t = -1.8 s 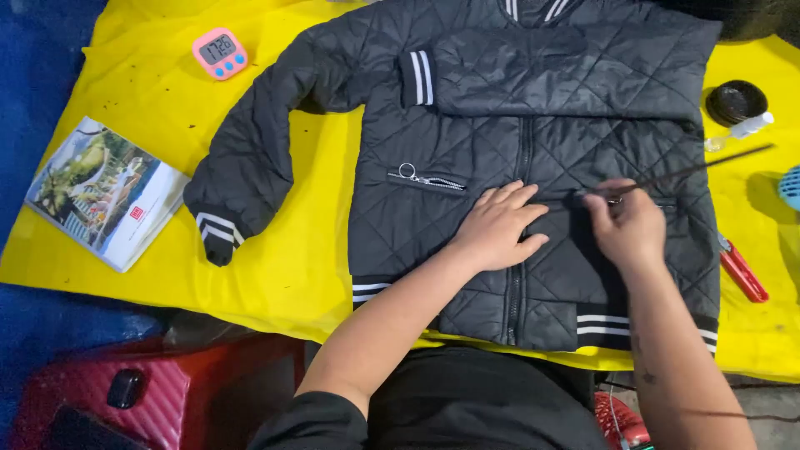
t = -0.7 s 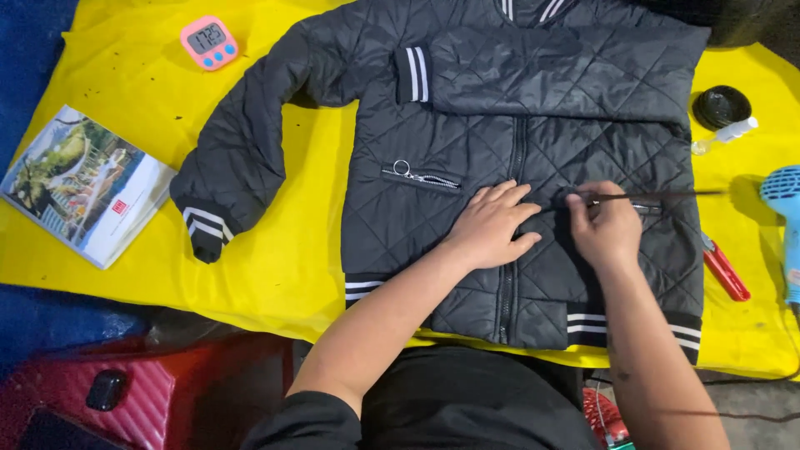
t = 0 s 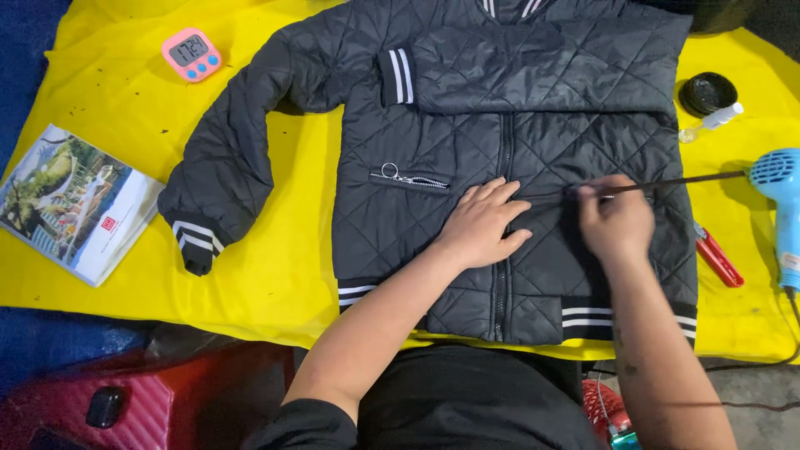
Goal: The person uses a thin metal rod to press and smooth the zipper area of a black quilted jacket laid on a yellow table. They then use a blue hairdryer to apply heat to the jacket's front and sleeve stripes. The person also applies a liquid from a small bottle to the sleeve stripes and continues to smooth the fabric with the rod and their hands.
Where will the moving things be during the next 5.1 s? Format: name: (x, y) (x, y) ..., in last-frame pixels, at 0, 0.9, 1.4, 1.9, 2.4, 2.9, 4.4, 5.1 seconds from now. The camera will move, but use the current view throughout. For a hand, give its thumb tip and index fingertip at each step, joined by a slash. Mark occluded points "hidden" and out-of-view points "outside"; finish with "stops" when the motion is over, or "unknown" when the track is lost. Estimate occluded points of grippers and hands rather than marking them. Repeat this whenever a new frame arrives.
thin metal rod with cloth-wrapped tip: (660, 184) (673, 199) (702, 198) (696, 213) (620, 216) (631, 205) (643, 251) (664, 240)
left hand: (526, 233)/(524, 206) (525, 231)/(525, 206) (524, 231)/(524, 205) (527, 232)/(529, 203) (514, 228)/(525, 207) (517, 229)/(525, 205) (524, 228)/(525, 204) (560, 232)/(570, 203)
right hand: (586, 191)/(593, 186) (590, 201)/(600, 199) (619, 201)/(628, 198) (631, 212)/(639, 214) (537, 224)/(541, 220) (548, 217)/(551, 212) (570, 292)/(569, 287) (596, 238)/(601, 235)

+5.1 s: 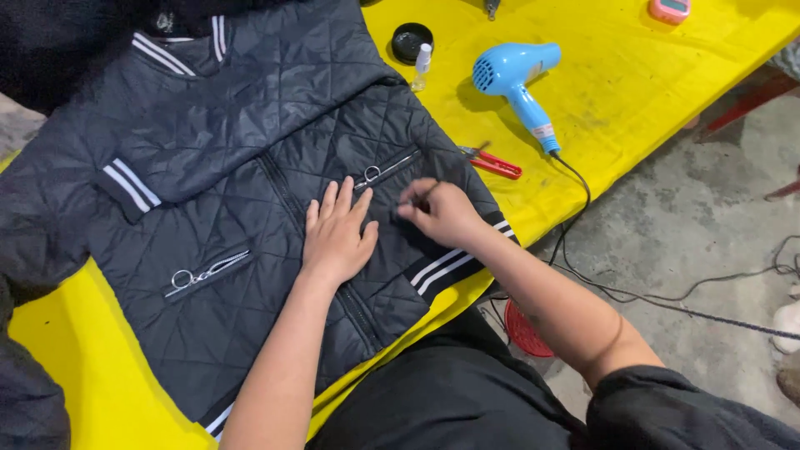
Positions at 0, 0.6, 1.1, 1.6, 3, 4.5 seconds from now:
thin metal rod with cloth-wrapped tip: (444, 177) (461, 196) (451, 187) (483, 161) (514, 180) (471, 125)
blue hairdryer: (516, 84) (516, 84) (516, 84) (516, 84) (516, 84) (572, 102)
left hand: (373, 222)/(368, 191) (376, 222)/(366, 189) (414, 250)/(402, 213) (413, 252)/(400, 214) (410, 256)/(397, 216) (392, 241)/(390, 214)
right hand: (398, 209)/(403, 203) (409, 226)/(414, 216) (420, 195)/(422, 188) (433, 183)/(436, 173) (461, 212)/(465, 204) (549, 160)/(560, 141)

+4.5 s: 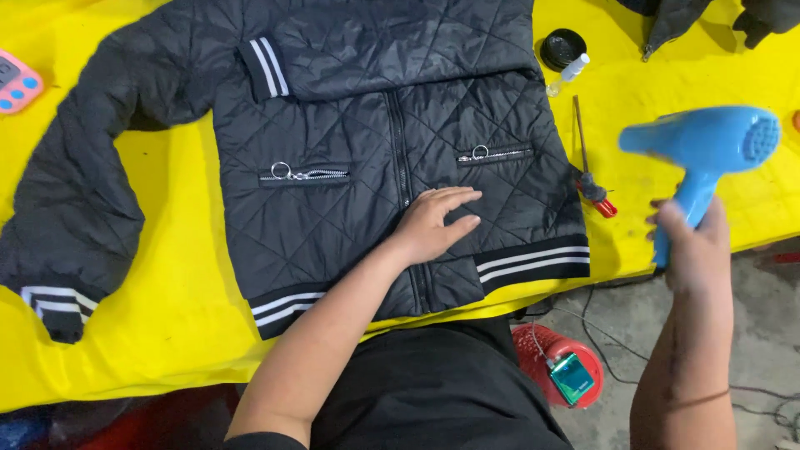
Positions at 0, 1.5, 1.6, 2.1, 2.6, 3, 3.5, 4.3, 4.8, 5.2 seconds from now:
blue hairdryer: (704, 162) (583, 267) (614, 241) (598, 239) (570, 228) (535, 230) (544, 227) (597, 217) (586, 226) (563, 252)
left hand: (477, 219)/(481, 194) (420, 163)/(424, 152) (417, 162)/(423, 152) (401, 153)/(411, 146) (391, 150)/(405, 143) (385, 148)/(400, 140) (388, 148)/(403, 141) stops
right hand: (663, 207)/(678, 193) (593, 329)/(578, 302) (607, 302)/(613, 277) (588, 302)/(592, 270) (560, 294)/(559, 254) (549, 297)/(530, 255) (553, 292)/(539, 256) (572, 276)/(583, 242) (570, 285)/(587, 244) (570, 321)/(561, 284)

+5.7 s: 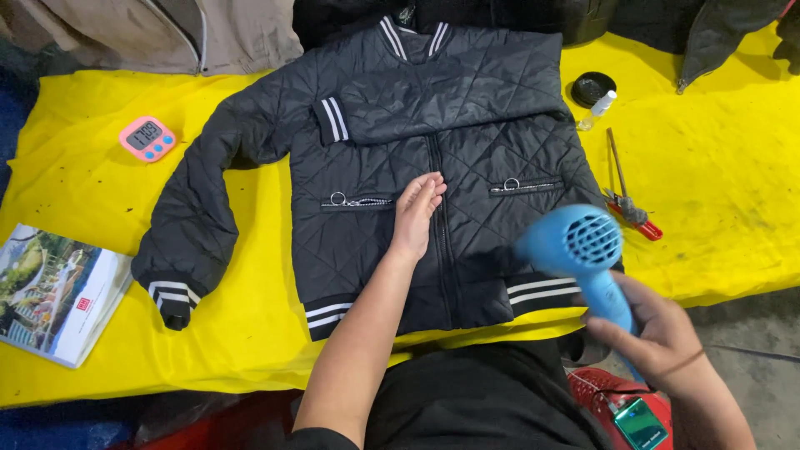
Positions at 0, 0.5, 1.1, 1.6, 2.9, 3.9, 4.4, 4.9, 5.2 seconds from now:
blue hairdryer: (581, 261) (581, 262) (622, 239) (638, 238) (630, 239) (609, 239) (592, 243) (599, 238) (587, 226)
left hand: (430, 181)/(440, 175) (431, 181)/(440, 175) (433, 182)/(443, 176) (444, 188)/(449, 181) (460, 200)/(465, 189) (453, 196)/(458, 187) stops
right hand: (590, 326)/(592, 279) (596, 324)/(590, 282) (618, 300)/(639, 261) (638, 300)/(656, 263) (635, 294)/(647, 259) (614, 295)/(619, 259) (598, 298)/(606, 259) (597, 294)/(604, 261) (584, 285)/(588, 250)

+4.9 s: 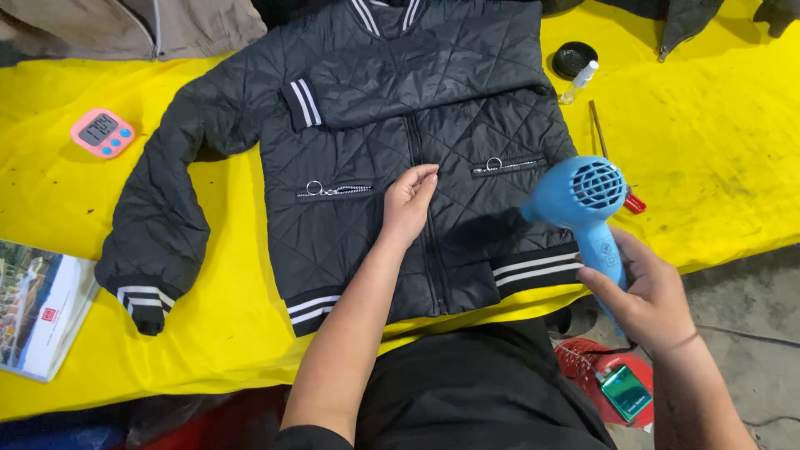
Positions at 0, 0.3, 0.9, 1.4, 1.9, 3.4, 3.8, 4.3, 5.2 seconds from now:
blue hairdryer: (584, 215) (572, 204) (611, 187) (633, 199) (658, 234) (653, 212) (595, 206) (575, 211) (671, 120)
left hand: (434, 177)/(438, 168) (433, 177)/(437, 167) (432, 176)/(437, 169) (458, 200)/(462, 182) (469, 213)/(466, 188) (457, 199)/(459, 182) (461, 197)/(461, 181) (459, 194)/(461, 178) (494, 225)/(476, 179)
right hand: (583, 273)/(589, 238) (569, 265)/(573, 229) (609, 241)/(616, 205) (638, 256)/(642, 223) (671, 300)/(680, 254) (659, 281)/(670, 234) (612, 273)/(622, 223) (589, 274)/(592, 227) (643, 152)/(691, 130)

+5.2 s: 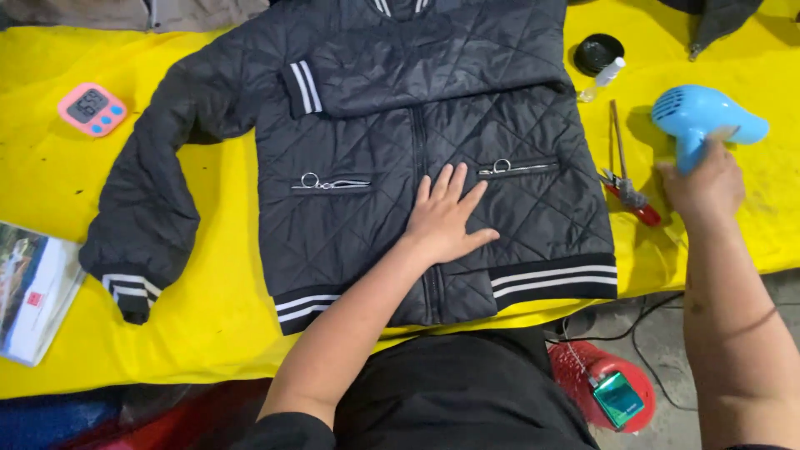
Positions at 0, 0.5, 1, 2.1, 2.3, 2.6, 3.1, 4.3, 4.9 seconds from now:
left hand: (497, 231)/(481, 179) (482, 217)/(483, 172) (483, 200)/(481, 161) (482, 237)/(480, 193) (489, 242)/(486, 198) (487, 244)/(480, 198) (486, 241)/(476, 197) (475, 234)/(477, 196) (494, 244)/(491, 193)
right hand: (663, 160)/(717, 139) (478, 213)/(501, 165) (498, 185)/(536, 129) (510, 207)/(548, 155) (496, 229)/(518, 186) (511, 214)/(550, 159) (502, 226)/(525, 179) (479, 258)/(494, 197) (535, 207)/(564, 160)

